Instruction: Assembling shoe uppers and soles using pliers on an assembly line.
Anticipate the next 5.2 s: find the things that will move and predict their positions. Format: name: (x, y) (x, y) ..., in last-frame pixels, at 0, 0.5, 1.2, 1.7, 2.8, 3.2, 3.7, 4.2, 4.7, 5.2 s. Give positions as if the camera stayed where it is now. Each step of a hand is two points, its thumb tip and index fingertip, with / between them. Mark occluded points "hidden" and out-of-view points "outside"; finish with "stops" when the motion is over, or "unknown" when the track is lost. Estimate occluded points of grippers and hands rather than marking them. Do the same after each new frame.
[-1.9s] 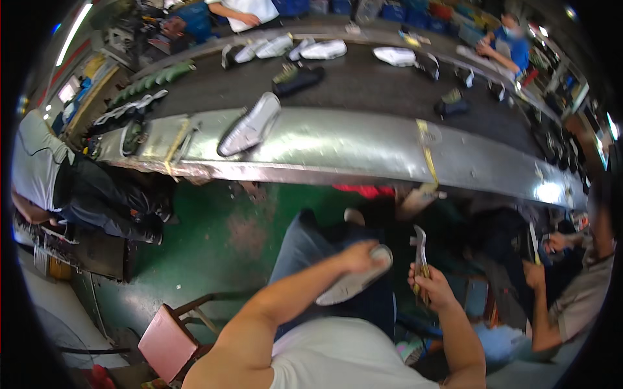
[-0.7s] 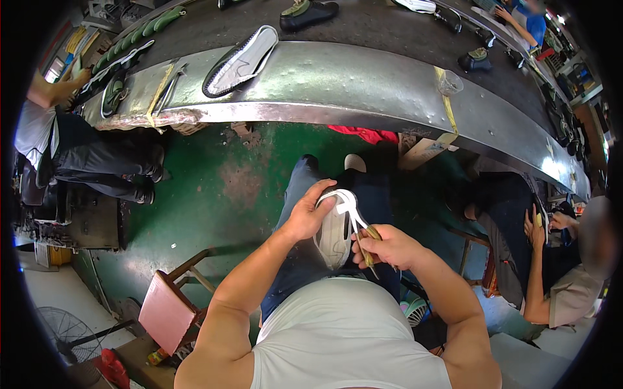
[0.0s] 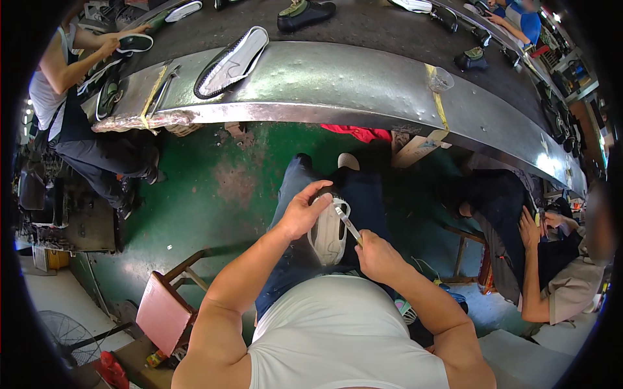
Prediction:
metal lasting pliers with yellow handles: (349, 226) (357, 214) (387, 209) (361, 240) (372, 207) (379, 224) (389, 236) (379, 240) (378, 240) (380, 235)
black shoe on last with white insole: (329, 230) (327, 226) (350, 222) (354, 224) (353, 219) (352, 215) (353, 229) (361, 231) (363, 226) (358, 229)
left hand: (329, 199)/(331, 184) (329, 203)/(333, 179) (336, 246)/(337, 215) (333, 218)/(338, 215) (341, 237)/(336, 212) (331, 246)/(329, 214) (355, 221)/(348, 193) (345, 230)/(343, 218) (357, 244)/(352, 205) (355, 235)/(345, 207)
right hand: (357, 246)/(362, 240) (358, 230)/(365, 231) (381, 233)/(385, 231) (372, 257)/(376, 248) (377, 221)/(381, 224) (383, 240)/(381, 248) (390, 260)/(391, 256) (388, 260)/(394, 260) (387, 251)/(388, 244) (388, 257)/(388, 254)

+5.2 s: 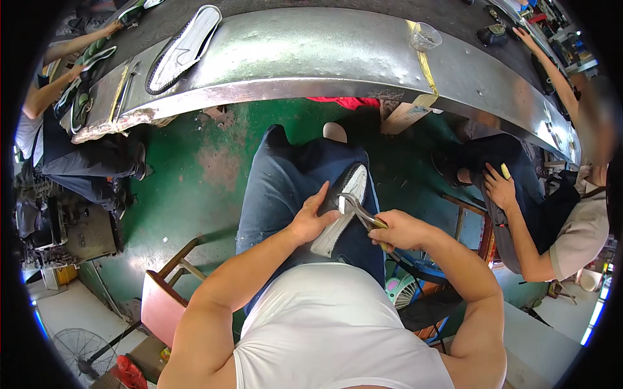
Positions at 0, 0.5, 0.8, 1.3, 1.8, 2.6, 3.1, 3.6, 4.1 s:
metal lasting pliers with yellow handles: (364, 215) (363, 212) (380, 218) (352, 204) (359, 206) (365, 205) (364, 202) (372, 207) (339, 224)
black shoe on last with white insole: (340, 210) (343, 208) (341, 207) (341, 210) (334, 210) outside outside stops
black shoe on last with white insole: (183, 51) (183, 51) (183, 51) (183, 51) (183, 51) (183, 51) (176, 62) (303, 217) (315, 227)
left hand: (338, 215)/(326, 184) (336, 216)/(341, 185) (338, 215)/(350, 191) (336, 218)/(327, 185) (321, 226)/(319, 196) outside (203, 25)/(192, 32) (294, 191)/(276, 147) (309, 206)/(308, 173)
right hand: (374, 240)/(374, 236) (364, 228)/(369, 221) (383, 235)/(379, 240) (361, 212)/(369, 215) (367, 225)/(371, 227) (370, 211)/(362, 224) (370, 208)/(361, 222) (370, 237)/(366, 226) (350, 257)/(337, 247)

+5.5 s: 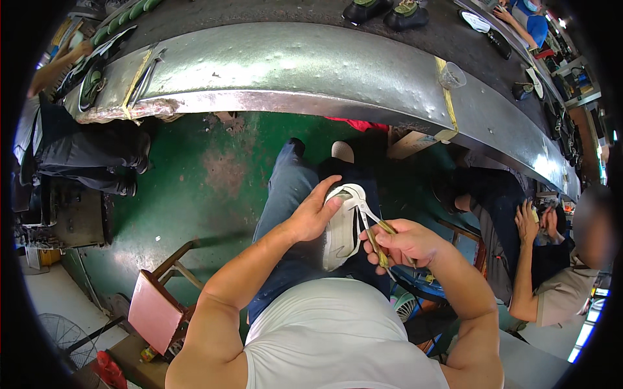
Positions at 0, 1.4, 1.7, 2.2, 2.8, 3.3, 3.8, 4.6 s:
metal lasting pliers with yellow handles: (368, 218) (382, 229) (372, 220) (358, 214) (374, 217) (361, 182) (375, 202) (362, 241)
black shoe on last with white insole: (343, 227) (354, 234) (346, 232) (339, 227) (339, 226) (343, 224) (338, 223) (354, 228)
left hand: (340, 200)/(337, 178) (355, 210)/(356, 187) (345, 206)/(345, 186) (335, 196)/(338, 177) (338, 190)/(341, 179) (341, 201)/(345, 182) (329, 216)/(339, 186) (337, 242)/(332, 217)
right hand: (375, 234)/(364, 239) (386, 245)/(373, 252) (369, 237)/(375, 249) (357, 232)/(363, 232) (375, 233)/(374, 240) (361, 205)/(366, 208) (359, 226)/(369, 222) (376, 258)/(380, 246)

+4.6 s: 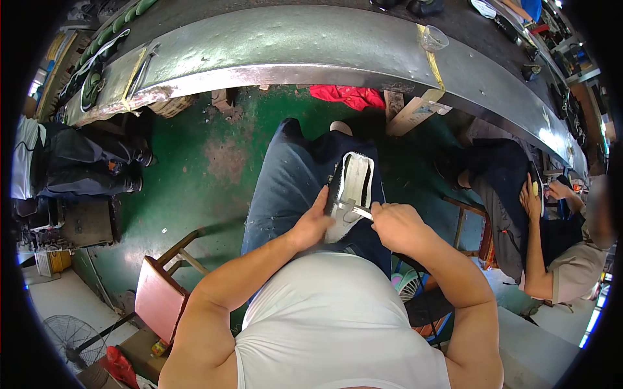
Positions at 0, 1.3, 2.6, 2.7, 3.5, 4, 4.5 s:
metal lasting pliers with yellow handles: (357, 210) (388, 196) (351, 210) (353, 206) (352, 195) (352, 171) (354, 168)
left hand: (331, 212)/(327, 188) (326, 222)/(320, 182) (331, 194)/(324, 177) (333, 193)/(325, 175) (333, 195)/(332, 166) (336, 195)/(344, 174) (336, 202)/(330, 172)
right hand: (373, 228)/(377, 215) (386, 210)/(385, 218) (355, 224)/(361, 223) (357, 228)/(361, 227) (349, 212)/(348, 217) (361, 180)/(368, 189) (359, 183)/(369, 197)

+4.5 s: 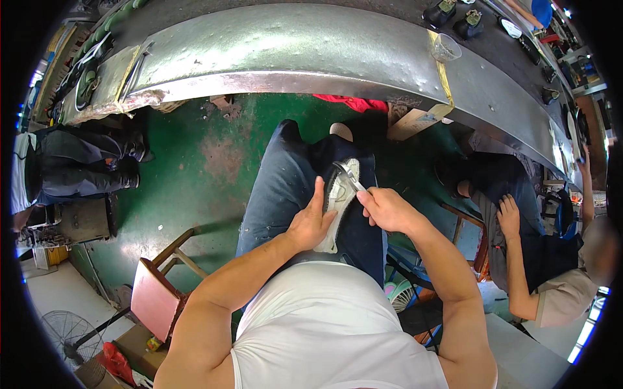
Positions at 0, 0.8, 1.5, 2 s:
metal lasting pliers with yellow handles: (353, 181) (474, 111) (483, 47) (476, 51)
black shoe on last with white insole: (337, 204) (322, 197) outside outside
left hand: (334, 214)/(328, 183) (325, 172)/(315, 169) outside outside
right hand: (358, 198)/(368, 211) (471, 130)/(475, 128) (487, 59)/(495, 61) (480, 62)/(490, 60)

